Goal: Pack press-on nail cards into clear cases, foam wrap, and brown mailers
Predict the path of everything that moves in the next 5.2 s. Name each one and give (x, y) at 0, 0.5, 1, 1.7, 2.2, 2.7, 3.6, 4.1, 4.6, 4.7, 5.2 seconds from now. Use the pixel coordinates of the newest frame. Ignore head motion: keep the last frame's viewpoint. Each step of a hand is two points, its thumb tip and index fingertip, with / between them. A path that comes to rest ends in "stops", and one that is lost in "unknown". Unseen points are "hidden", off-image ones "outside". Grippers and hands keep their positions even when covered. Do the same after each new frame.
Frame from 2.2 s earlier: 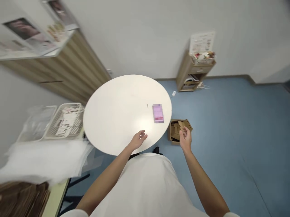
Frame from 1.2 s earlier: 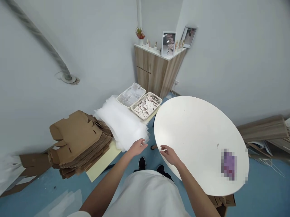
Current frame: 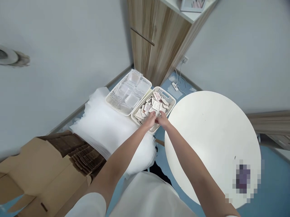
white card of dark press-on nails: (157, 116) (154, 119) (176, 145) (221, 192) (222, 192) (196, 161) (174, 143) (176, 138) (175, 131) stops
right hand: (156, 118)/(159, 110) (152, 123)/(152, 116) (182, 146)/(181, 136) (239, 203)/(230, 190) (238, 202)/(229, 188) (200, 173)/(205, 159) (175, 152)/(181, 141) (175, 151)/(184, 141) (175, 143)/(184, 134) (175, 143)/(184, 134) (179, 149)/(186, 139)

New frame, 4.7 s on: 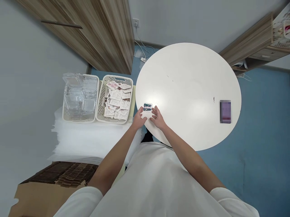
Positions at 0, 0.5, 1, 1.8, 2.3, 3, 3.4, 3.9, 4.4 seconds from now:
clear hinged plastic case: hidden hidden hidden hidden hidden (71, 106) (72, 121) (133, 159) (175, 162)
left hand: (146, 118)/(142, 106) (146, 120)/(142, 109) (146, 139)/(143, 132) (115, 168)/(113, 154) (74, 122)/(75, 120) (63, 111)/(68, 110) (71, 128)/(66, 124) (125, 164)/(124, 155) (175, 163)/(170, 141)
right hand: (150, 118)/(156, 105) (155, 122)/(159, 109) (162, 135)/(159, 128) (124, 153)/(122, 147) (87, 111)/(84, 106) (80, 106)/(71, 99) (79, 119)/(79, 113) (139, 161)/(141, 150) (180, 165)/(179, 148)

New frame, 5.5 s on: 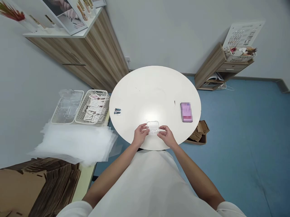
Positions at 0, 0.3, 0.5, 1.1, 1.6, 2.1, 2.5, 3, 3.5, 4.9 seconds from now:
clear hinged plastic case: (153, 127) (154, 127) (155, 127) (154, 127) (157, 127) (157, 127) (157, 127) (160, 125) (156, 125) (153, 120)
left hand: (149, 130)/(147, 125) (150, 129)/(148, 124) (150, 129)/(149, 125) (150, 129)/(149, 121) (155, 134)/(152, 119) (156, 135)/(153, 120) (156, 135)/(154, 121) (155, 136)/(154, 125) (153, 135)/(151, 125) (151, 132)/(149, 126)
right hand: (158, 135)/(160, 128) (158, 137)/(159, 128) (159, 135)/(159, 129) (160, 132)/(161, 127) (163, 127)/(164, 125) (160, 136)/(161, 127) (161, 134)/(162, 126) (165, 120)/(163, 123) (163, 130)/(163, 123) (157, 130)/(157, 125)

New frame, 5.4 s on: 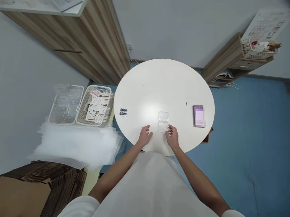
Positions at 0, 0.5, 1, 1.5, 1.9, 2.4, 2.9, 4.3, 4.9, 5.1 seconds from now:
white card of dark press-on nails: (123, 112) (122, 112) (123, 113) (126, 118) (146, 127) (163, 128) (162, 127) (166, 139) stops
clear hinged plastic case: (163, 122) (163, 122) (163, 122) (163, 122) (163, 122) (163, 122) (163, 122) (166, 133) (167, 139) (166, 138)
left hand: (151, 132)/(149, 126) (121, 118)/(119, 110) (121, 117)/(121, 108) (124, 122)/(124, 112) (142, 132)/(143, 122) (160, 133)/(160, 124) (159, 132)/(160, 122) (161, 140)/(160, 135) stops
right hand: (166, 132)/(167, 125) (131, 121)/(132, 115) (127, 117)/(129, 109) (130, 121)/(131, 113) (150, 133)/(150, 122) (166, 134)/(167, 124) (166, 132)/(166, 123) (173, 132)/(170, 128) (173, 135)/(171, 133) (174, 137)/(172, 131)

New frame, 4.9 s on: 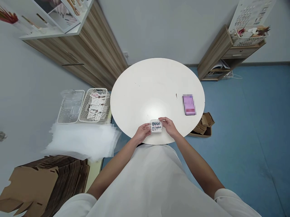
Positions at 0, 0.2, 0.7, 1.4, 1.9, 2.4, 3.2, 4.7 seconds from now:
white card of dark press-on nails: (156, 126) (155, 126) (158, 125) (150, 120) (134, 115) (120, 111) (119, 108) (119, 106)
clear hinged plastic case: (156, 126) (155, 126) (158, 125) (150, 120) (133, 115) (120, 110) (119, 107) (119, 106)
left hand: (151, 128)/(152, 125) (150, 128)/(150, 125) (151, 126)/(152, 123) (147, 125)/(147, 130) (129, 120)/(129, 114) (118, 114)/(117, 111) (117, 112)/(116, 108) (96, 149)/(94, 145)
right hand: (162, 122)/(160, 121) (162, 123)/(161, 118) (163, 129)/(165, 124) (155, 124)/(158, 121) (135, 117)/(140, 114) (120, 114)/(126, 108) unknown

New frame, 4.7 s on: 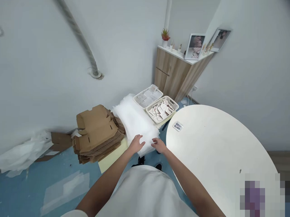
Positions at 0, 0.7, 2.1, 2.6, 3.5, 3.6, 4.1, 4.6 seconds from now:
white foam wrap sheet: (136, 122) (136, 121) (134, 121) (150, 120) (205, 160) stops
left hand: (145, 142)/(143, 137) (138, 139)/(137, 132) (139, 134)/(137, 128) (151, 133)/(143, 126) (186, 163)/(189, 157) (186, 164)/(188, 158) (189, 170)/(193, 165) (188, 161)/(188, 154)
right hand: (152, 145)/(152, 141) (141, 133)/(143, 124) (144, 120)/(141, 116) (170, 129)/(168, 120) (213, 186)/(215, 180) (212, 186)/(215, 179) (206, 182)/(208, 175) (204, 176)/(208, 168)

